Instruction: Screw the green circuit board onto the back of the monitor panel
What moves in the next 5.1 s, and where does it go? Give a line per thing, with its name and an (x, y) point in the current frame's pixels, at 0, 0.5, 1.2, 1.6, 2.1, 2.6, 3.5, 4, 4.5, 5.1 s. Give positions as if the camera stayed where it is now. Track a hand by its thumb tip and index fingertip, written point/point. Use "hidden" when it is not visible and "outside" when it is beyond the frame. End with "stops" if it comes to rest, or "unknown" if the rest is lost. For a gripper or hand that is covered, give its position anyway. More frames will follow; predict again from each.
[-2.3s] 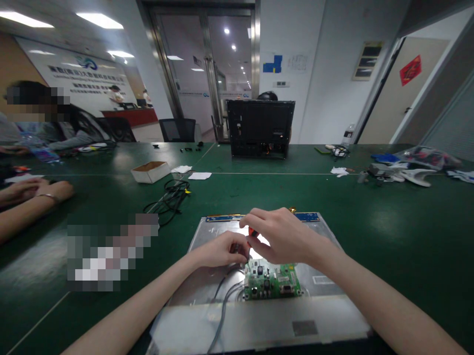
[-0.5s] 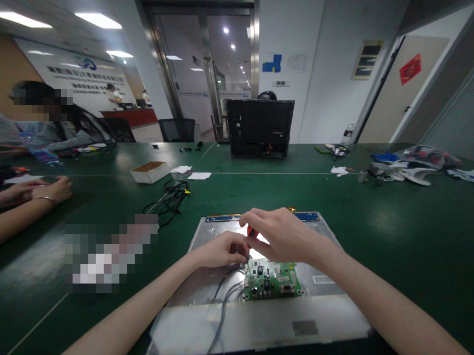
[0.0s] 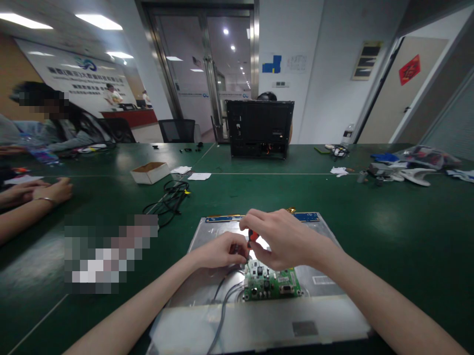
right hand: (254, 245)/(245, 235) (251, 241)/(242, 231) (245, 245)/(246, 232) (252, 241)/(244, 230) (251, 243)/(243, 230) (249, 239)/(242, 226) (253, 240)/(242, 230) (249, 230)/(253, 226) (247, 238)/(247, 234) (244, 242)/(249, 237)

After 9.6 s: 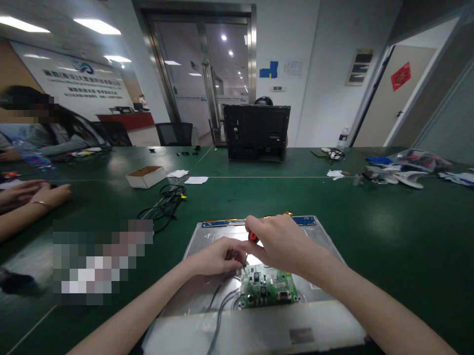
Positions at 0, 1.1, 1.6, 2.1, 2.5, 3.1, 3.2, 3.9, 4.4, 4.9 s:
orange and black screwdriver: (252, 239) (249, 242) (247, 245) (245, 248) (246, 245) (248, 236) (249, 237) (248, 239) (248, 241) (246, 246)
right hand: (242, 244)/(251, 237) (248, 250)/(239, 238) (237, 253)/(242, 243) (246, 252)/(239, 245) (237, 253)/(244, 239) (243, 240)/(240, 229) (241, 239)/(245, 231) (248, 245)/(239, 236) (238, 243)/(249, 240) (244, 246)/(243, 243)

